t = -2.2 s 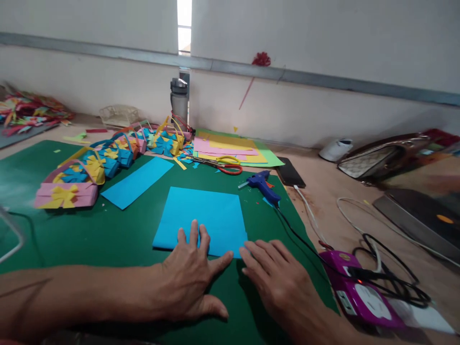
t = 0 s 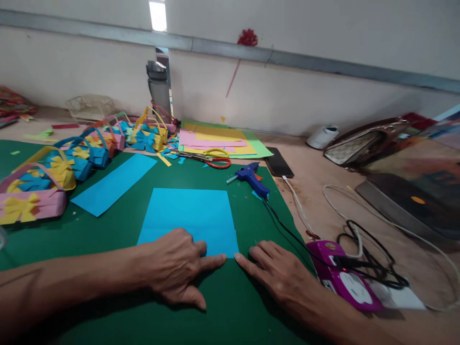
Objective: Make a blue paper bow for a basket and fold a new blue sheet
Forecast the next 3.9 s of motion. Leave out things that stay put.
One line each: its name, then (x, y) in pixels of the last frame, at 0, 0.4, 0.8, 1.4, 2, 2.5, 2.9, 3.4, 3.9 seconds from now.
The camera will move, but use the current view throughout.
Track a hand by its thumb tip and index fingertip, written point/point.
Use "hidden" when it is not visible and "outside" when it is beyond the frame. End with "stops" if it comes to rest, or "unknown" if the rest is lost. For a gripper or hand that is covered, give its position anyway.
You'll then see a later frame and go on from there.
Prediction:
large blue paper sheet: (189, 221) (189, 220) (190, 219) (188, 220) (189, 216) (175, 204) (162, 218) (176, 233) (180, 236)
left hand: (210, 311)/(225, 257) (217, 308)/(224, 254) (172, 293)/(186, 257) (120, 272)/(137, 256) (149, 262)/(140, 281) (171, 212)/(166, 224) (148, 179)/(151, 177) (186, 201)/(185, 203) (187, 203)/(191, 200)
right hand: (260, 269)/(234, 255) (248, 259)/(225, 255) (229, 254)/(217, 255) (234, 259)/(217, 254) (243, 250)/(233, 254) (207, 278)/(199, 269) (203, 299)/(197, 300) (197, 313)/(195, 269) (215, 281)/(202, 261)

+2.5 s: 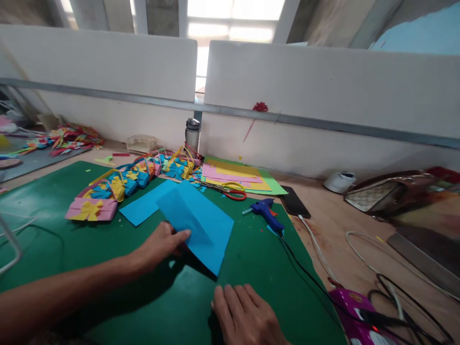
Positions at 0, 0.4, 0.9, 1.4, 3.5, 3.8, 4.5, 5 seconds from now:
large blue paper sheet: (199, 224) (191, 232) (193, 254) (198, 257) (204, 255) stops
left hand: (197, 229)/(189, 242) (186, 201)/(185, 199) (205, 226)/(203, 227) (206, 228)/(209, 226) unknown
right hand: (223, 298)/(215, 289) (219, 313)/(212, 317) (214, 324)/(213, 285) (228, 307)/(216, 285) (228, 281)/(224, 288) (217, 257)/(224, 268) (221, 251)/(225, 263) (220, 248)/(223, 263)

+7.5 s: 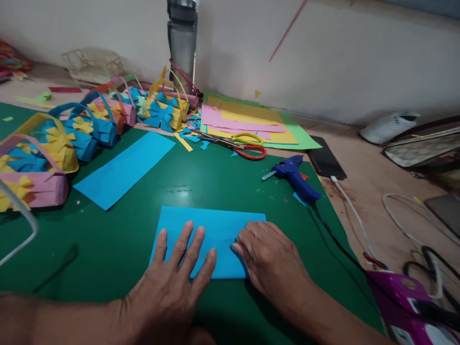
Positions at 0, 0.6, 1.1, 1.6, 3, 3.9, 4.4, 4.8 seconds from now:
left hand: (206, 337)/(216, 254) (213, 327)/(212, 247) (212, 336)/(215, 252) (198, 334)/(220, 265) (207, 344)/(222, 264) outside/(215, 261) (216, 340)/(216, 261) (220, 344)/(225, 266)
right hand: (235, 238)/(242, 252) (236, 235)/(242, 248) (232, 275)/(216, 255) (236, 336)/(245, 268) (268, 256)/(295, 276) (275, 260)/(292, 282) (278, 261)/(294, 281) (290, 280)/(261, 247)

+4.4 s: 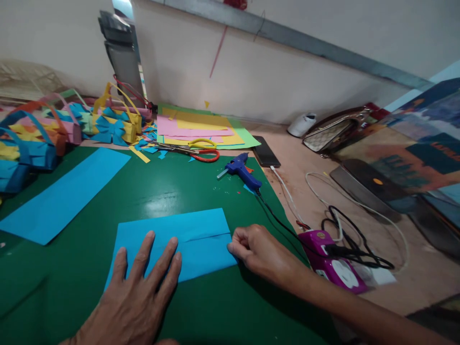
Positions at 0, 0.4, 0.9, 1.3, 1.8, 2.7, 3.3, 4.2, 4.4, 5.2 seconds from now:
large blue paper sheet: (174, 247) (173, 247) (179, 244) (181, 242) (180, 240) (176, 245) (174, 245) (194, 245) (194, 242) (194, 237)
left hand: (187, 334)/(183, 260) (191, 336)/(190, 262) (189, 344)/(192, 255) (186, 338)/(189, 250) outside/(145, 256) outside/(189, 263) outside/(192, 275) (190, 344)/(209, 272) outside/(215, 271) (141, 318)/(158, 278)
right hand: (233, 243)/(244, 255) (245, 256)/(220, 235) (248, 256)/(226, 239) (187, 269)/(173, 237) (187, 284)/(179, 237) (207, 333)/(180, 275) (231, 310)/(210, 271) (243, 267)/(235, 266) (220, 262)/(222, 268) (222, 256)/(226, 267)

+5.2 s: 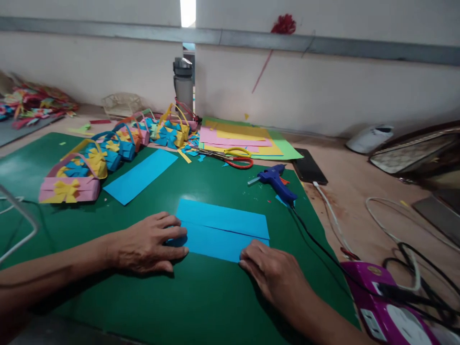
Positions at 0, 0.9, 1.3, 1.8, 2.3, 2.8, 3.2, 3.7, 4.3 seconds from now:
large blue paper sheet: (220, 230) (220, 232) (222, 232) (210, 231) (205, 232) (204, 231) (205, 230) (207, 230) (211, 232)
left hand: (172, 275)/(187, 254) (200, 269)/(213, 230) (211, 282)/(222, 230) (207, 271)/(211, 222) (193, 242)/(207, 219) (193, 243)/(207, 220) (194, 244)/(206, 220) (195, 244)/(205, 216) (196, 247)/(206, 219)
right hand: (243, 254)/(246, 267) (237, 254)/(238, 264) (251, 220)/(245, 213) (225, 210)/(228, 210) (207, 254)/(218, 265) (229, 264)/(240, 276) (257, 269)/(272, 288) (222, 214)/(227, 222) (225, 212)/(236, 218)

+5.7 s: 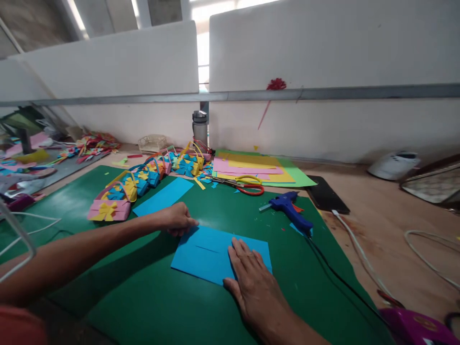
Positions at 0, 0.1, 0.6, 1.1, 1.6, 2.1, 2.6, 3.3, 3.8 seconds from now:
large blue paper sheet: (223, 255) (222, 254) (223, 255) (222, 253) (221, 257) (221, 259) (226, 261) (222, 263) (232, 263)
left hand: (201, 219)/(185, 230) (204, 224)/(186, 232) (192, 223)/(181, 229) (184, 238)/(162, 244) (210, 303)/(217, 248) (206, 306)/(217, 255) (194, 272)/(214, 269) (199, 264)/(211, 269) (206, 266)/(226, 258)
right hand: (225, 274)/(224, 247) (225, 274)/(224, 247) (225, 274)/(224, 248) (227, 275)/(225, 247) (224, 282)/(223, 250) (263, 327)/(259, 273) (263, 268)/(251, 260) (239, 245)/(234, 244) (262, 239)/(245, 239)

